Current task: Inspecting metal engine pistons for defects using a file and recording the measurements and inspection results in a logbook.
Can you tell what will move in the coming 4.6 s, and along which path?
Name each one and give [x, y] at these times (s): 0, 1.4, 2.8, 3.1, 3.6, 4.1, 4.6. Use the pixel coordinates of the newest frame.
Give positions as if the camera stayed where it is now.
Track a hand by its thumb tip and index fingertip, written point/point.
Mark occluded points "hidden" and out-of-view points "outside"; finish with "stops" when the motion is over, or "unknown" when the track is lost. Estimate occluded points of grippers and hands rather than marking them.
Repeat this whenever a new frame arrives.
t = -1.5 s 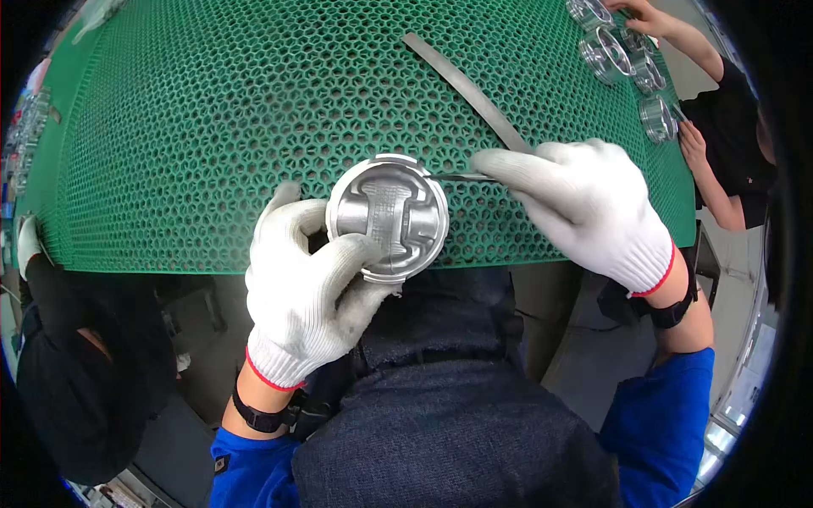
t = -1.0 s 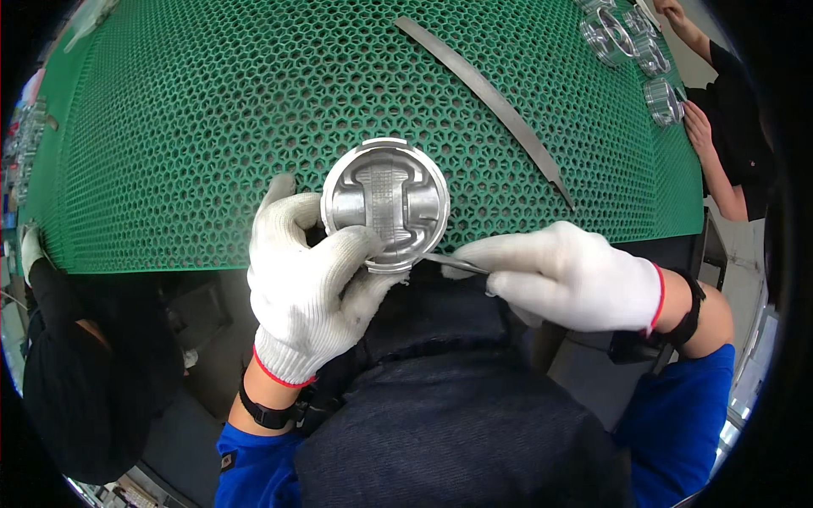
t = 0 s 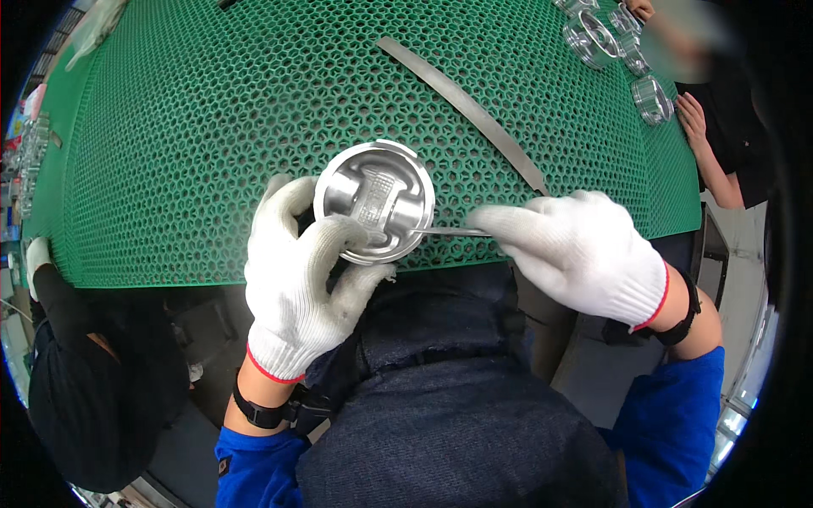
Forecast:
silver metal piston: [375, 203] [112, 141] hidden hidden hidden hidden hidden
silver metal piston: [652, 100] [601, 88] [372, 243] [379, 240] [375, 230] [368, 226] [380, 233]
large flat metal file: [473, 110] [473, 110] [473, 110] [473, 110] [476, 148] [378, 187] [431, 116]
thin metal deburring scraper: [457, 231] hidden [456, 230] [458, 234] [508, 216] [473, 277] [463, 272]
left hand: [380, 265]/[362, 228] [344, 282]/[318, 230] [389, 289]/[366, 268] [397, 289]/[371, 266] [368, 281]/[351, 255] [365, 286]/[345, 261] [368, 298]/[363, 257]
right hand: [518, 241]/[491, 221] [597, 129]/[588, 105] [525, 261]/[492, 226] [499, 266]/[479, 234] [528, 223]/[525, 187] [501, 246]/[464, 204] [527, 213]/[505, 150]

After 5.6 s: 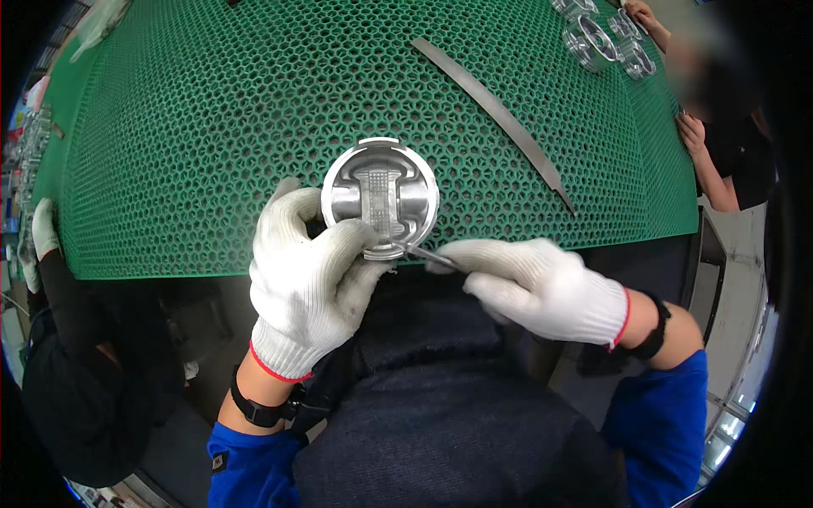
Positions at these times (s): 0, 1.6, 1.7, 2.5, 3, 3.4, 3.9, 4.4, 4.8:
silver metal piston: [589, 43] [376, 228] [377, 225] [378, 221] [358, 156] [381, 188] [378, 213] [297, 175] [160, 149]
thin metal deburring scraper: [434, 258] [445, 259] [445, 263] [432, 281] [441, 246] [448, 219] [454, 189] [515, 146] [554, 119]
left hand: [384, 261]/[369, 234] [380, 281]/[365, 255] [382, 282]/[365, 256] [381, 282]/[369, 248] [333, 225]/[317, 163] [358, 241]/[351, 218] [382, 265]/[364, 241] [287, 223]/[272, 198] [181, 218]/[145, 189]
right hand: [478, 278]/[442, 241] [504, 246]/[471, 223] [504, 256]/[470, 235] [468, 302]/[430, 269] outside/[393, 488] [424, 406]/[414, 377] [505, 209]/[478, 183] [494, 267]/[447, 251] [631, 78]/[632, 67]

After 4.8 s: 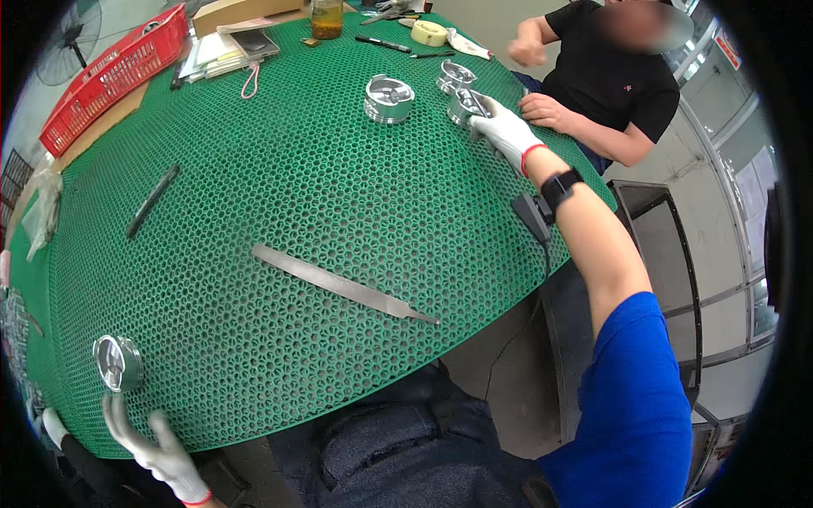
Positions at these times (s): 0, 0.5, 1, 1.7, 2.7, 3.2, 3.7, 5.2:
silver metal piston: [466, 108] [367, 198] [258, 403] [256, 401] [250, 400] [204, 384] [135, 357] [135, 357]
silver metal piston: [455, 77] [455, 77] [455, 77] [455, 77] [455, 77] [455, 77] [457, 71] [249, 370]
silver metal piston: [389, 99] [389, 99] [389, 99] [389, 99] [389, 99] [389, 99] [389, 99] [190, 323]
thin metal deburring scraper: [373, 245] [407, 191] [312, 362] [319, 418] [314, 374] hidden hidden hidden
left hand: [147, 410]/[115, 393] [251, 425]/[218, 401] [289, 428]/[272, 414] [297, 427]/[272, 410] [291, 420]/[268, 407] [226, 410]/[211, 400] [219, 410]/[185, 393] [235, 419]/[186, 392]
right hand: [471, 121]/[470, 106] [398, 220]/[385, 187] [351, 356]/[319, 346] [352, 433]/[329, 424] [355, 380]/[330, 371] [344, 407]/[318, 396] [454, 87]/[454, 85] [259, 338]/[218, 321]

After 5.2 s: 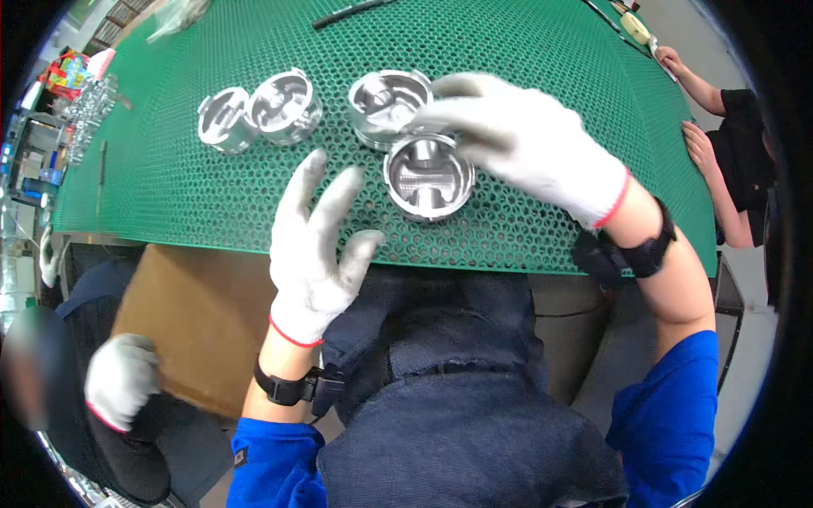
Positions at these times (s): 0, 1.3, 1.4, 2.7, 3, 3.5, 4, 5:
silver metal piston: [429, 177] [435, 212] [436, 214] [407, 221] [409, 221] [417, 222] [188, 145] [99, 160]
silver metal piston: [389, 108] [386, 114] [386, 114] [386, 114] [386, 114] [386, 114] [386, 114] [382, 203]
thin metal deburring scraper: hidden [460, 281] [476, 295] [482, 195] [484, 222] [450, 276] [527, 197] [529, 227]
left hand: [373, 222]/[344, 166] [442, 269]/[428, 239] [444, 270]/[428, 239] [416, 266]/[410, 239] [420, 270]/[410, 239] [423, 265]/[413, 238] [242, 154]/[215, 122] [366, 246]/[364, 222]
right hand: [462, 151]/[430, 115] [508, 297]/[466, 291] [509, 304]/[462, 304] [524, 220]/[499, 200] [527, 259]/[502, 228] [497, 304]/[450, 285] [527, 230]/[490, 209] [557, 216]/[514, 196]

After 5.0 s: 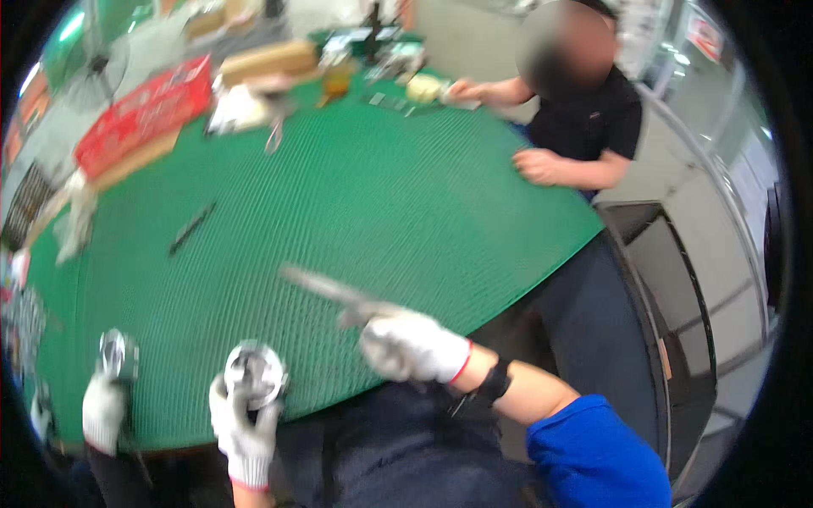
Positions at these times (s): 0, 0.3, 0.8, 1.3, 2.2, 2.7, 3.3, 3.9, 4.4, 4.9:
silver metal piston: [255, 375] [267, 376] [271, 379] [273, 377] [271, 369] [275, 367] [262, 366] [111, 339] stops
thin metal deburring scraper: [358, 346] [364, 352] [301, 346] [307, 396] [308, 352] [313, 398] [351, 217] [371, 222] stops
left hand: [268, 405]/[256, 390] [287, 406]/[273, 393] [298, 413]/[278, 396] [304, 412]/[283, 396] [294, 402]/[277, 387] [300, 400]/[282, 385] [306, 454]/[264, 398] [154, 367]/[132, 334] outside/[417, 461] [269, 462]/[273, 429]
right hand: [376, 324]/[348, 323] [363, 351]/[345, 335] [328, 345]/[312, 345] [330, 399]/[312, 390] [341, 349]/[321, 345] [339, 407]/[317, 398] [404, 256]/[378, 227] [408, 295]/[400, 261] [388, 420]/[346, 384] [439, 400]/[410, 391]

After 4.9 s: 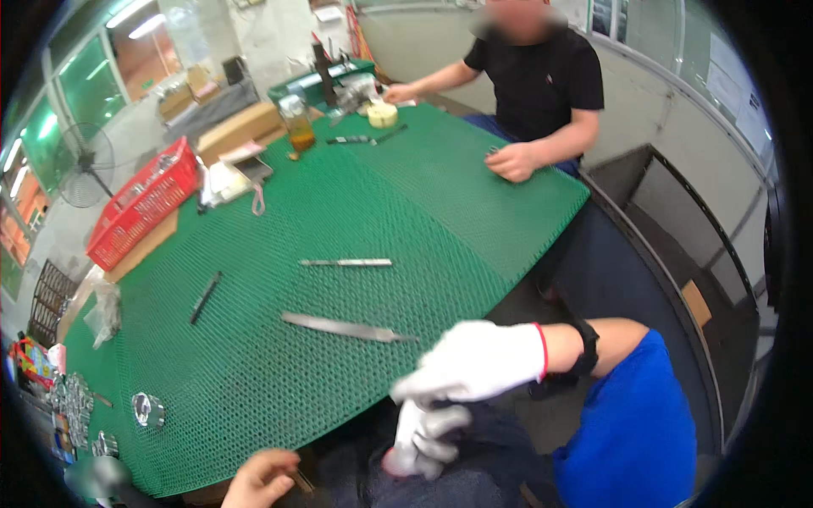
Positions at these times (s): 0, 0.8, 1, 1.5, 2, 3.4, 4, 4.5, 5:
paper inspection form: hidden hidden hidden hidden [550, 191] [478, 292] [448, 308] [329, 340] [307, 363]
green perforated rubber mat: [324, 273] [324, 273] [324, 273] [440, 224] [412, 218] [360, 291] stops
left hand: [302, 486]/[303, 457] [346, 442]/[349, 407] [260, 277]/[276, 221] [484, 301]/[483, 265] [461, 268]/[457, 252] [476, 360]/[442, 330] [408, 361]/[410, 349] [310, 403]/[303, 386] [292, 425]/[281, 412]
right hand: [428, 407]/[401, 403] [534, 333]/[501, 325] [540, 274]/[527, 245] [505, 285]/[511, 237] [532, 226]/[529, 214] [514, 283]/[480, 250] [513, 237]/[491, 231] [454, 33]/[439, 34] [358, 75]/[349, 75]

